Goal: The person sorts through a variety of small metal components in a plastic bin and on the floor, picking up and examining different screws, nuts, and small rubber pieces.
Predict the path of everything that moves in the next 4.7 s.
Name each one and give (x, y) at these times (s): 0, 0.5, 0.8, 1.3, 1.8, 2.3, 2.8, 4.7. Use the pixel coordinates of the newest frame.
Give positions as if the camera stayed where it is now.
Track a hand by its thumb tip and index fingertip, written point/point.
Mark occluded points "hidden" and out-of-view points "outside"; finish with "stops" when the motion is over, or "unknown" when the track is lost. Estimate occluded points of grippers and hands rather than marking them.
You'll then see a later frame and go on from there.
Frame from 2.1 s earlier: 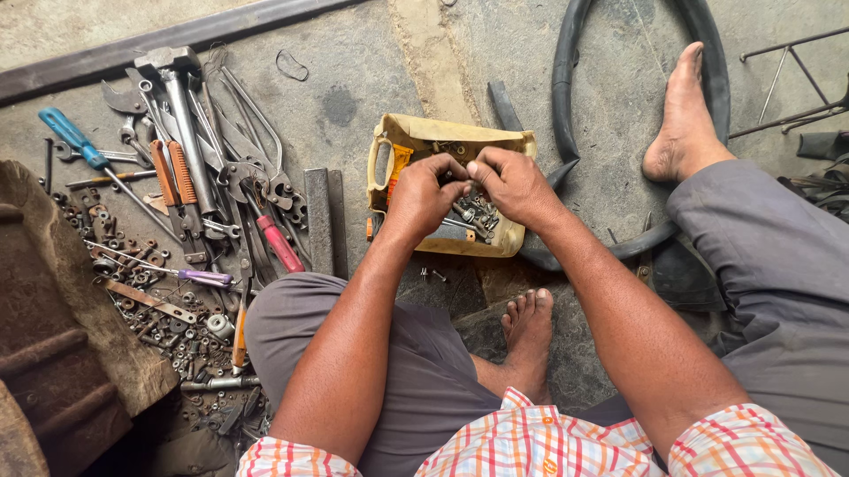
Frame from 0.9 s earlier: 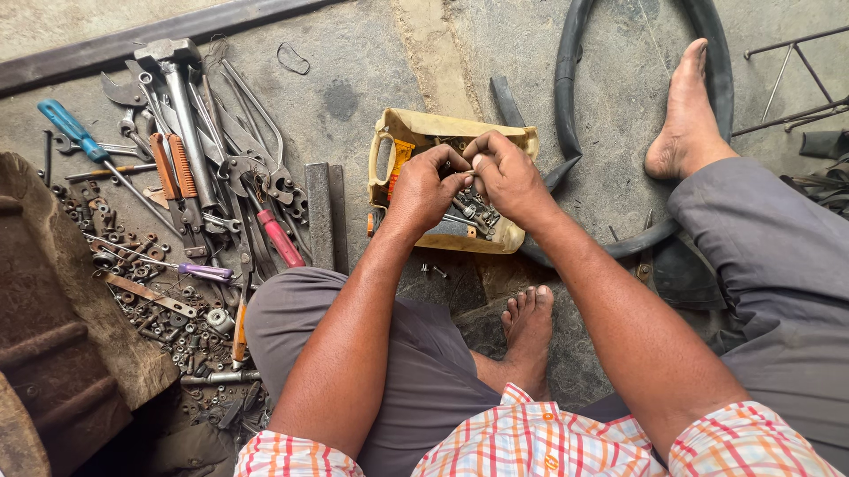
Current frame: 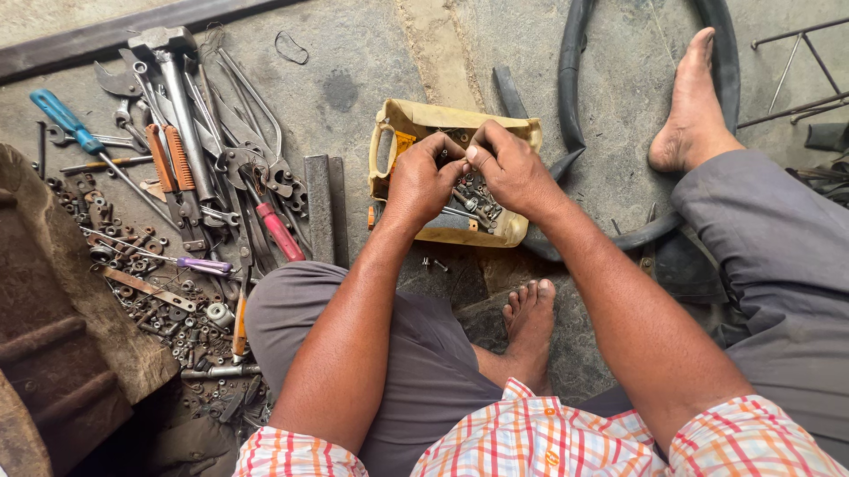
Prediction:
handful of dark metal bolts: hidden hidden (416, 151) (416, 154) (417, 157) (418, 164) (422, 167) hidden
left hand: (467, 163)/(457, 160) (454, 150)/(449, 150) (412, 128)/(415, 108) (407, 118)/(419, 122) (414, 123)/(427, 118) (416, 133)/(427, 128) (421, 132)/(432, 128) (423, 135)/(432, 131)
right hand: (472, 146)/(479, 147) (473, 135)/(485, 141) (421, 271)/(424, 263) (445, 289)/(441, 279) (444, 280)/(441, 267) (507, 187)/(502, 172) (516, 185)/(507, 176) (572, 72)/(568, 88)

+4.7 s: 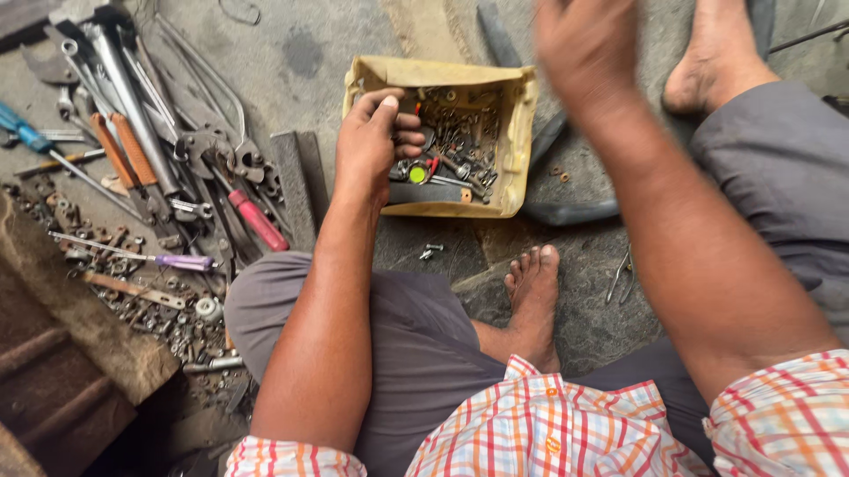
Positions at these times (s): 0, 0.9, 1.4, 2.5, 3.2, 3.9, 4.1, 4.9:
left hand: (390, 96)/(402, 90) (389, 95)/(402, 91) (387, 96)/(398, 90) (388, 96)/(400, 90) (386, 96)/(397, 89) (387, 108)/(397, 87) stops
right hand: (556, 1)/(553, 22) (516, 90)/(516, 87) (474, 168)/(465, 141) (423, 187)/(415, 156) (429, 179)/(415, 156) (471, 152)/(447, 129) (472, 150)/(440, 116) (450, 147)/(452, 131)

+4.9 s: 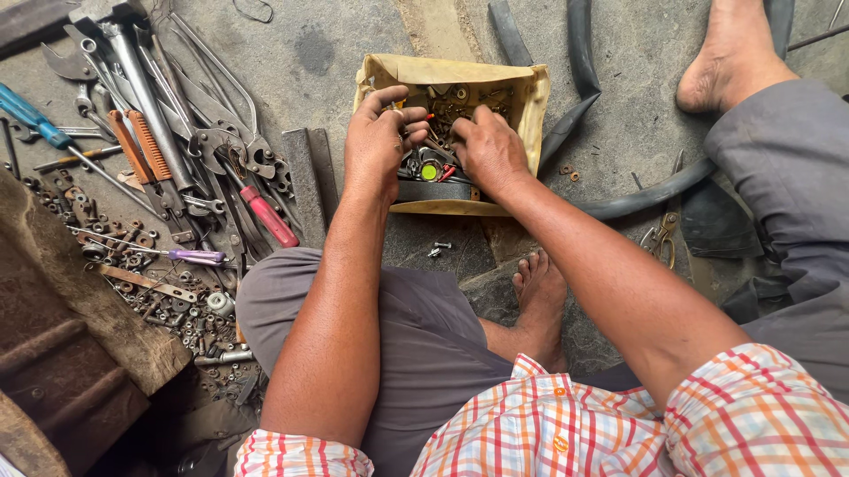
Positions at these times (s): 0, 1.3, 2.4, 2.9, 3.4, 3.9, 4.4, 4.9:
left hand: (399, 116)/(405, 90) (391, 110)/(396, 89) (384, 108)/(389, 87) (330, 82)/(372, 82) (294, 83)/(367, 69) (301, 87)/(359, 84) (326, 78)/(369, 84) (333, 77)/(372, 84)
right hand: (459, 149)/(461, 134) (467, 127)/(459, 120) (505, 117)/(494, 115) (463, 128)/(445, 114) (475, 150)/(446, 132) (485, 125)/(465, 95) (417, 182)/(427, 161) (478, 138)/(472, 125)

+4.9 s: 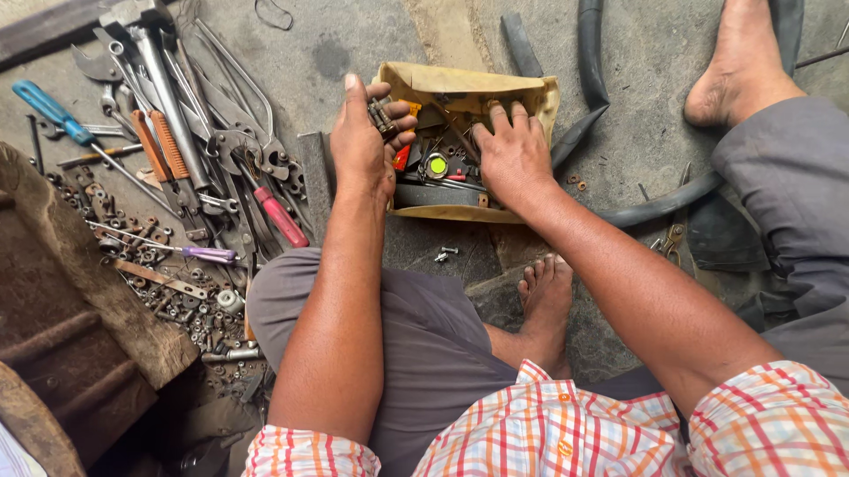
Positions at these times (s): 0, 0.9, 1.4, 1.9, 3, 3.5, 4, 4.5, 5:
yellow plastic bin: (463, 143) (463, 143) (463, 143) (463, 143) (468, 163) stops
handful of dark metal bolts: (382, 118) (383, 121) (371, 119) (351, 115) hidden hidden hidden hidden hidden
long dark gray flat piece: (436, 197) (436, 197) (436, 197) (436, 197) (432, 203) (446, 206) (443, 207) (437, 215) (423, 216)
left hand: (347, 82)/(385, 89) (350, 83)/(384, 92) (335, 82)/(373, 89) (310, 82)/(355, 85) (392, 165)/(371, 157) (391, 164)/(373, 149) stops
right hand: (487, 145)/(482, 132) (495, 168)/(491, 165) (442, 183)/(448, 174) (423, 185)/(440, 179) (421, 202)/(441, 205) (438, 222)/(441, 195) (461, 224)/(453, 186) (454, 195)/(448, 188) (444, 214)/(439, 195)

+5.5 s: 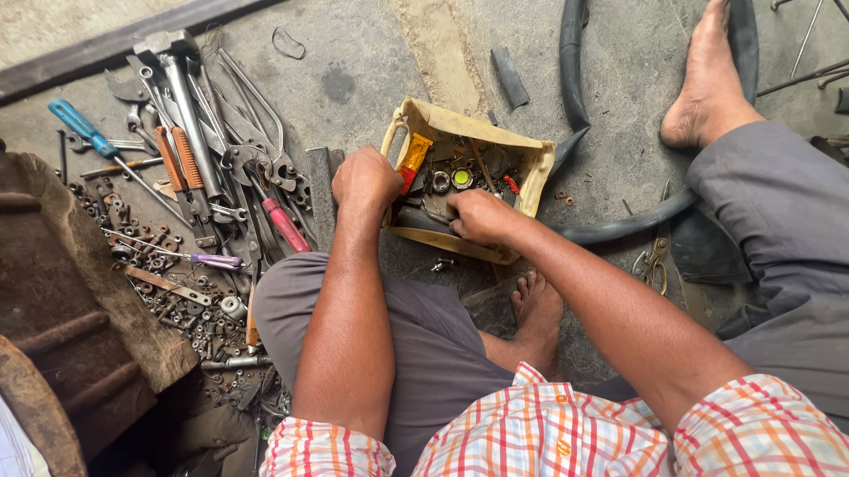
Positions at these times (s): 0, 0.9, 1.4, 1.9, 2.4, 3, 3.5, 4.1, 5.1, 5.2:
yellow plastic bin: (466, 180) (466, 183) (465, 183) (468, 183) (467, 183) (467, 183) (467, 181) (496, 188) (481, 186) (480, 187)
yellow and red glue tube: (414, 162) (414, 162) (414, 162) (416, 158) (483, 169) (544, 192) stops
long dark gray flat piece: (424, 221) (424, 221) (424, 221) (424, 221) (424, 221) (424, 221) (424, 221) hidden (440, 213) (444, 221)
left hand: (389, 177)/(377, 168) (388, 175)/(376, 167) (388, 177)/(377, 171) (383, 175)/(374, 167) (388, 181)/(377, 173) (386, 184)/(374, 174) (383, 175)/(373, 171) (429, 172)/(423, 164) (401, 189)/(391, 181) (398, 185)/(390, 179)
right hand: (453, 227)/(453, 216) (488, 166)/(484, 150) (488, 184)/(494, 175) (425, 194)/(400, 185) (474, 214)/(471, 205) (432, 199)/(418, 192) (479, 234)/(481, 219) (479, 244)/(466, 210) (443, 216)/(439, 201) (453, 213)/(438, 201)

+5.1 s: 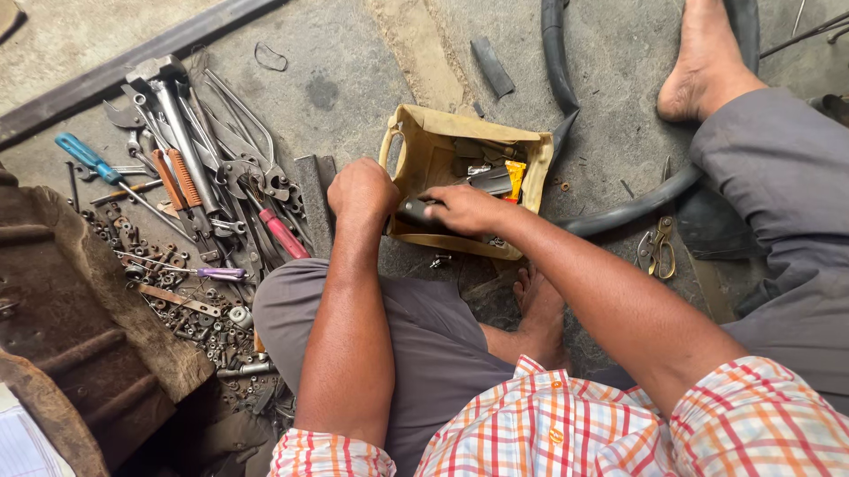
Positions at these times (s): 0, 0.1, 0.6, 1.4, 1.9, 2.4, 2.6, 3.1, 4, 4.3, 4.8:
yellow plastic bin: (466, 182) (465, 183) (466, 179) (455, 164) (358, 89) stops
small dark rubber piece: (492, 68) (492, 68) (492, 68) (492, 68) (492, 68) (488, 62) (475, 68) (417, 117) (383, 99) stops
few shiny silver screws: (439, 261) (439, 261) (439, 261) (439, 261) (439, 261) (439, 261) (439, 261) (439, 261) (439, 261) (460, 240) (507, 191)
long dark gray flat piece: (422, 212) (426, 220) (307, 100) stops
left hand: (384, 191)/(374, 183) (381, 187)/(373, 182) (383, 183)/(375, 178) (366, 126)/(363, 132) (356, 118)/(357, 124) (319, 110)/(324, 111) (306, 112)/(312, 114) (399, 103)/(407, 109) (332, 94)/(358, 113) (328, 92)/(375, 95) (341, 95)/(380, 101)
right hand: (429, 215)/(424, 199) (438, 211)/(423, 200) (465, 209)/(467, 209) (511, 217)/(504, 210) (383, 174)/(384, 168) (498, 112)/(487, 80) (485, 67)/(482, 54) (438, 121)/(437, 115) (421, 222)/(405, 210) (444, 273)/(429, 265) (505, 200)/(494, 189)

